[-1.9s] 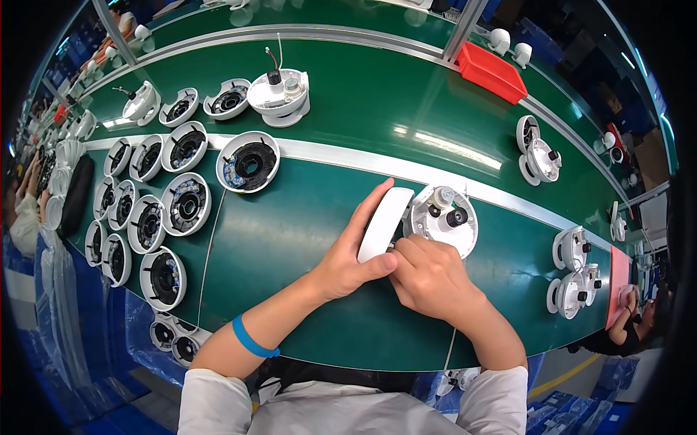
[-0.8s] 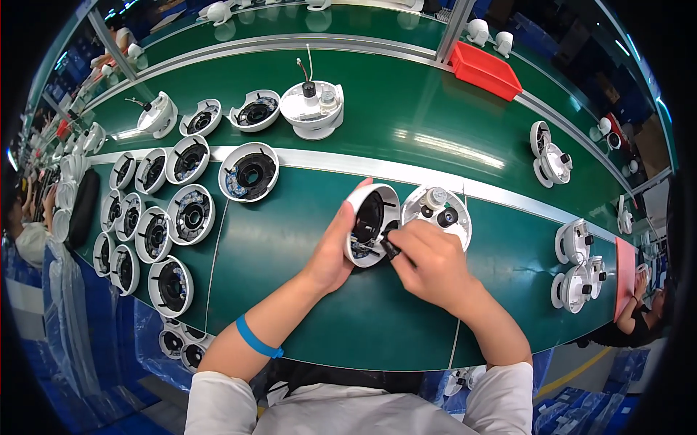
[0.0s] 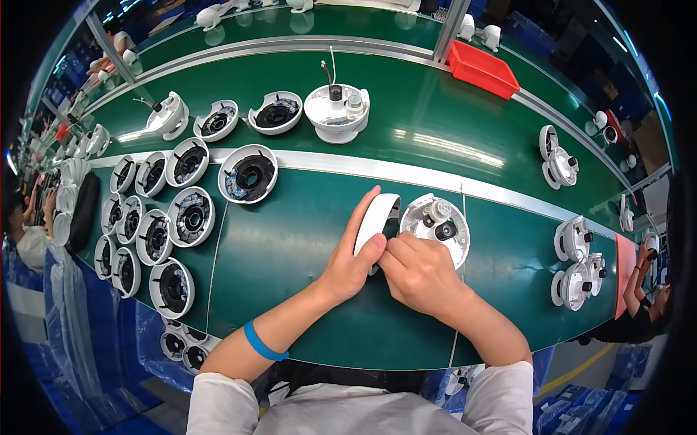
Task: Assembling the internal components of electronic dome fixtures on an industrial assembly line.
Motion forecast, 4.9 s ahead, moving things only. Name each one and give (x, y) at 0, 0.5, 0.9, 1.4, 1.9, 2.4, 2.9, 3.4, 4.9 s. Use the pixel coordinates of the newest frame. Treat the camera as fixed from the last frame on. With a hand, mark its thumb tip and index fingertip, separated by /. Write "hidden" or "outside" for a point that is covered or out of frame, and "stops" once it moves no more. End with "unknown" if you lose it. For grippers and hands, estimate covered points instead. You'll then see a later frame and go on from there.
white dome cover with black insert: (378, 228) (384, 184) (422, 97) (451, 103) stops
white dome base with motor and wires: (436, 229) (434, 220) (443, 129) (480, 138) stops
white dome cover with black insert: (276, 113) (276, 113) (276, 113) (315, 148) (328, 234) (312, 224) (293, 227) (277, 227) (296, 224)
white dome base with motor and wires: (337, 112) (337, 112) (337, 112) (382, 116) (435, 243) (422, 225) (406, 220) stops
left hand: (380, 231)/(377, 190) (344, 157)/(351, 154) (314, 127)/(302, 128) (308, 163)/(293, 139) (302, 197)/(329, 191) (305, 201)/(328, 196) (283, 197)/(338, 197) (293, 215)/(327, 187) (323, 230)/(334, 186)
right hand: (391, 265)/(388, 260) (450, 220)/(445, 195) (446, 117)/(448, 106) (391, 126)/(406, 99) (451, 227)/(436, 195) (403, 235)/(375, 210) (385, 235)/(375, 220) (356, 255)/(353, 239) (360, 250)/(348, 227)

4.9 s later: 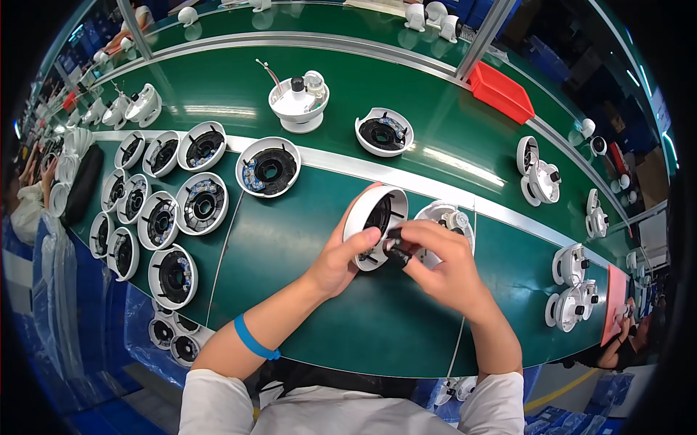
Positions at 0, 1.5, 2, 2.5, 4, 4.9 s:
white dome cover with black insert: (376, 226) (406, 228) (419, 233) (420, 231) (554, 166) (554, 166)
white dome base with motor and wires: (444, 231) (444, 231) (444, 231) (463, 247) (563, 195) (563, 195)
white dome cover with black insert: (384, 133) (384, 133) (384, 133) (384, 133) (384, 220) (364, 203)
white dome base with motor and wires: (298, 102) (298, 102) (298, 102) (298, 102) (480, 158) (456, 212)
left hand: (378, 234)/(381, 189) (392, 221)/(391, 186) (408, 237)/(408, 195) (388, 204)/(408, 206) (361, 195)/(364, 190) (306, 175)/(367, 175)
right hand: (405, 257)/(399, 233) (405, 263)/(403, 248) (410, 268)/(410, 260) (460, 260)/(462, 242) (474, 157)/(472, 138) (428, 218)/(412, 205)

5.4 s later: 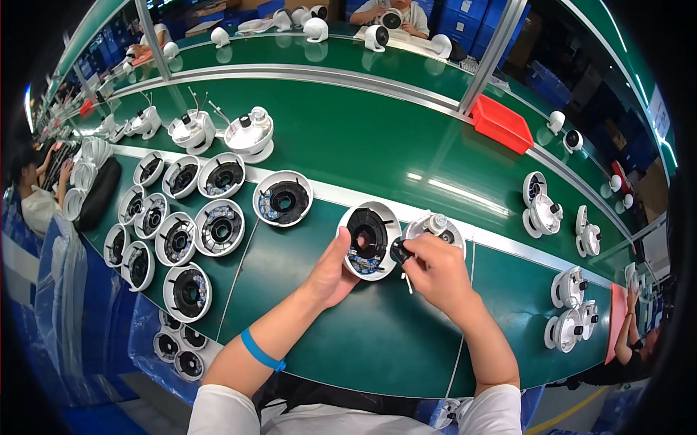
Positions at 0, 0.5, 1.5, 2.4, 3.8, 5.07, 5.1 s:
white dome cover with black insert: (369, 240) (368, 250) (372, 253) (357, 243) (376, 250) (385, 255) (384, 255)
left hand: (339, 223)/(375, 219) (353, 251)/(379, 213) (371, 285)/(387, 218) (346, 226)/(371, 223) (383, 270)/(380, 216) (382, 251)/(387, 220) (376, 244)/(385, 219)
right hand: (407, 257)/(406, 247) (389, 286)/(388, 270) (395, 276)/(389, 268) (398, 283)/(375, 267) (387, 284)/(384, 280) (398, 283)/(397, 279) (406, 281)/(405, 274)

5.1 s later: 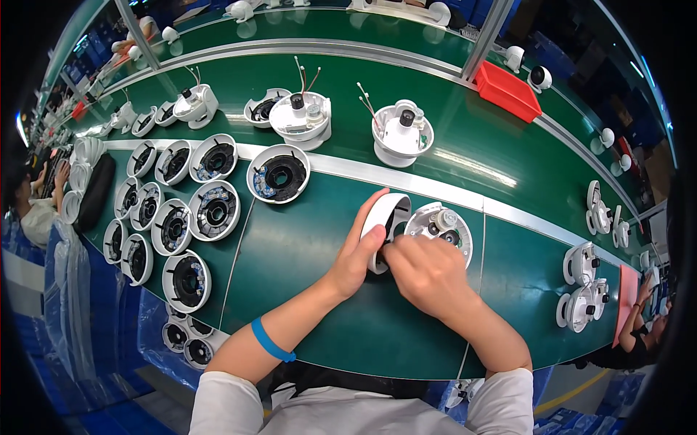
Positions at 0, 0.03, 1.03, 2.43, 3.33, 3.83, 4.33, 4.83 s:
white dome cover with black insert: (384, 231) (383, 230) (457, 169) (530, 169) stops
white dome base with motor and wires: (439, 233) (439, 233) (498, 155) (555, 182) stops
white dome cover with black insert: (265, 108) (265, 108) (265, 108) (388, 224) (367, 228) (378, 236) (366, 222) (370, 227)
white dome base with motor and wires: (402, 133) (402, 133) (402, 133) (494, 216) (433, 220) stops
left hand: (380, 226)/(386, 192) (373, 219)/(383, 192) (253, 125)/(249, 118) (348, 196)/(391, 199) (363, 241)/(368, 187) (387, 271)/(383, 196) (352, 225)/(367, 183) (367, 242)/(370, 186)
right hand: (400, 261)/(399, 257) (408, 258)/(407, 251) (507, 134)/(503, 134) (446, 220)/(436, 213) (394, 263)/(384, 250) (395, 260)/(389, 251) (396, 256)/(383, 241) (385, 268)/(379, 250)

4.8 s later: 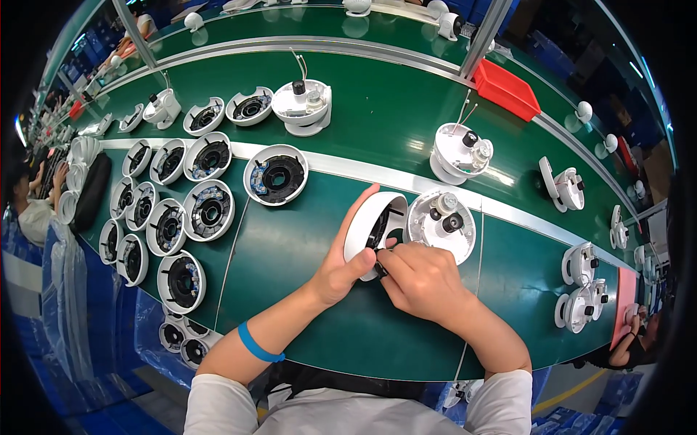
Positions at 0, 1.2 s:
left hand: (372, 251)/(373, 187) (377, 224)/(377, 187)

